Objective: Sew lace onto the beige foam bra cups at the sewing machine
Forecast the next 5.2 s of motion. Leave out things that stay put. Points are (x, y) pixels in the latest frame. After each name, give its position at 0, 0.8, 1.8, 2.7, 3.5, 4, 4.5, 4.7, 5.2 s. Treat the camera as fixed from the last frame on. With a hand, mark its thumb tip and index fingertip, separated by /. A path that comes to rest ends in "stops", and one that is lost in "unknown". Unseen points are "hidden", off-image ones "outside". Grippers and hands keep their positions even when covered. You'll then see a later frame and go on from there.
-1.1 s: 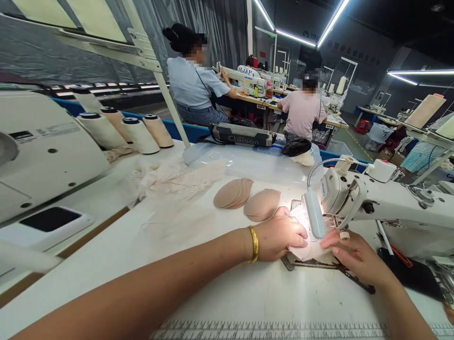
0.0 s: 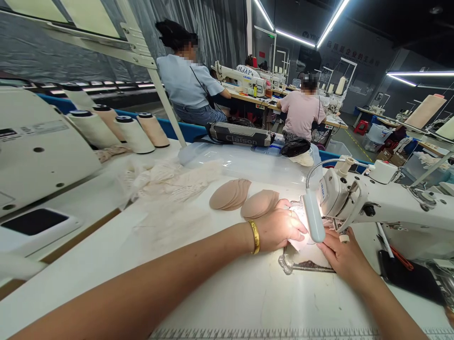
beige foam bra cup with lace: (302, 237) (303, 233) (305, 232) (301, 225) (297, 211) stops
sheer cream lace piece: hidden hidden hidden hidden hidden (226, 285) (253, 323) (261, 304) (261, 301)
left hand: (287, 237)/(296, 246) (289, 236)/(295, 245) (292, 241)/(299, 243) (301, 239)/(295, 247) (166, 239)/(161, 232) (201, 276)/(203, 267) (265, 278)/(245, 282) (247, 236)/(242, 226) (236, 192)/(235, 194)
right hand: (322, 242)/(313, 240) (329, 236)/(325, 235) (328, 240)/(325, 239) (321, 246)/(313, 247) unknown

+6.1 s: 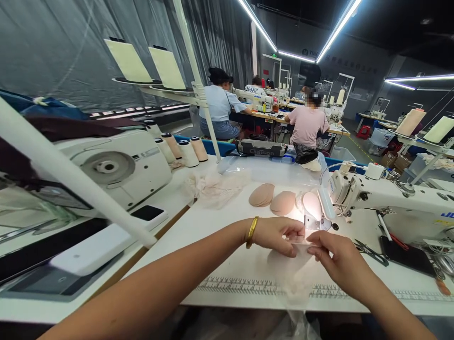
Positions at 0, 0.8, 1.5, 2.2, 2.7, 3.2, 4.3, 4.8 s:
sheer cream lace piece: (297, 274) (306, 246) (307, 246) (312, 241) (315, 239) (314, 236) (298, 248) (298, 252)
beige foam bra cup: (301, 246) (311, 234) (315, 236) (317, 235) (318, 235) (317, 235) (302, 261) (308, 257)
left hand: (295, 256)/(298, 245) (305, 237)/(300, 240) (309, 241)/(308, 242) (312, 236)/(312, 236) (315, 230)/(315, 230) (311, 223)/(312, 223) (293, 229)/(297, 234) (301, 234)/(304, 238)
right hand: (311, 247)/(304, 245) (324, 235)/(314, 237) (328, 241)/(320, 248) (327, 237)/(319, 238) (329, 232)/(323, 234) (330, 231)/(322, 233) (316, 266)/(319, 246) (320, 257)/(325, 237)

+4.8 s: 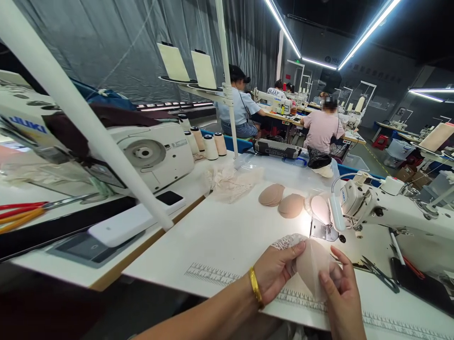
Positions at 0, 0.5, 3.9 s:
sheer cream lace piece: (302, 260) (306, 259) (330, 249)
beige foam bra cup: (312, 267) (314, 264) (327, 239)
left hand: (308, 242)/(309, 246) (315, 240)/(316, 247) (325, 236)/(322, 241)
right hand: (325, 270)/(331, 248) (322, 269)/(330, 248) (346, 237)/(338, 238)

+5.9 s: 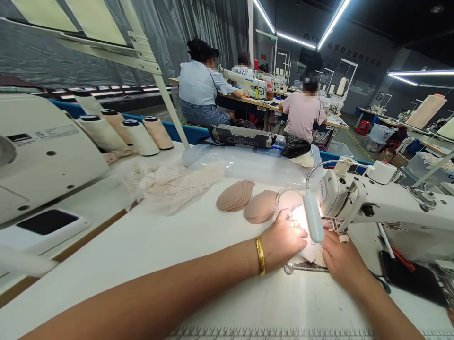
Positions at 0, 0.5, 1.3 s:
beige foam bra cup: (309, 242) (310, 241) (306, 233)
left hand: (294, 241)/(297, 247) (296, 241)/(299, 246) (295, 255)/(295, 262)
right hand: (329, 247)/(313, 233) (332, 238)/(323, 237) (327, 254)/(316, 259)

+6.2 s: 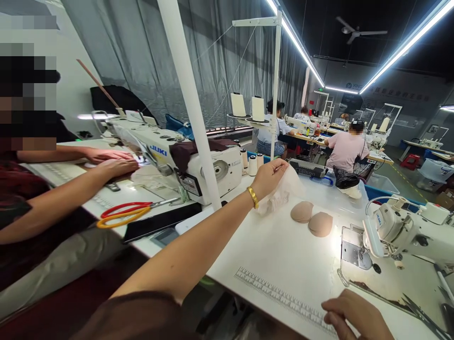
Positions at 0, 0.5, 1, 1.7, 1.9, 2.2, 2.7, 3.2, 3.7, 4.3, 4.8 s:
pile of cream lace pieces: (275, 192) (258, 212) stops
sheer cream lace piece: (289, 184) (324, 272) (350, 286) (317, 288) (324, 287) (328, 293) (325, 299) (335, 269) (338, 287) (335, 285) (329, 275)
small black thread snips: hidden hidden hidden (412, 301) (406, 295) (363, 278) (359, 278) (417, 299) stops
left hand: (288, 165)/(290, 171) (305, 279)/(309, 251) (304, 209)/(303, 199) (331, 263)/(312, 255) (339, 280)/(332, 257) (342, 293)/(352, 257) (334, 294)/(354, 259) (318, 247)/(314, 245) (338, 263)/(337, 266) (343, 263)/(327, 264) (321, 224)/(321, 228)

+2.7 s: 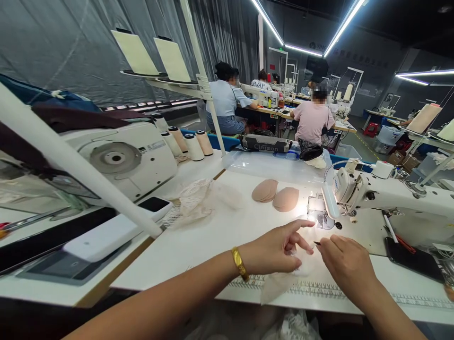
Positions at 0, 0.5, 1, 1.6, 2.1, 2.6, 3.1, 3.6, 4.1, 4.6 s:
sheer cream lace piece: (285, 274) (299, 241) (299, 258) (296, 258) (293, 248) (293, 249) (295, 264) (294, 244) (302, 237) (308, 237)
beige foam bra cup: hidden hidden hidden hidden (288, 198) (287, 198) (293, 243) (295, 223) (312, 234) (317, 235)
small black thread snips: (319, 245) (366, 246) stops
left hand: (294, 266)/(314, 228) (280, 225)/(277, 224) (299, 236)/(299, 239) (302, 236)/(288, 240) (286, 201)/(286, 205) (280, 191)/(282, 194) (298, 245)/(306, 227) (275, 218)/(279, 219) (302, 234)/(303, 242) (307, 234)/(305, 242)
right hand: (325, 245)/(325, 254) (324, 248)/(314, 240) (310, 243)/(308, 235) (313, 240)/(309, 248) (311, 226)/(313, 238) (313, 225)/(310, 234) (303, 240)/(306, 244) (324, 238)/(317, 239) (321, 238)/(312, 242) (332, 241)/(320, 244)

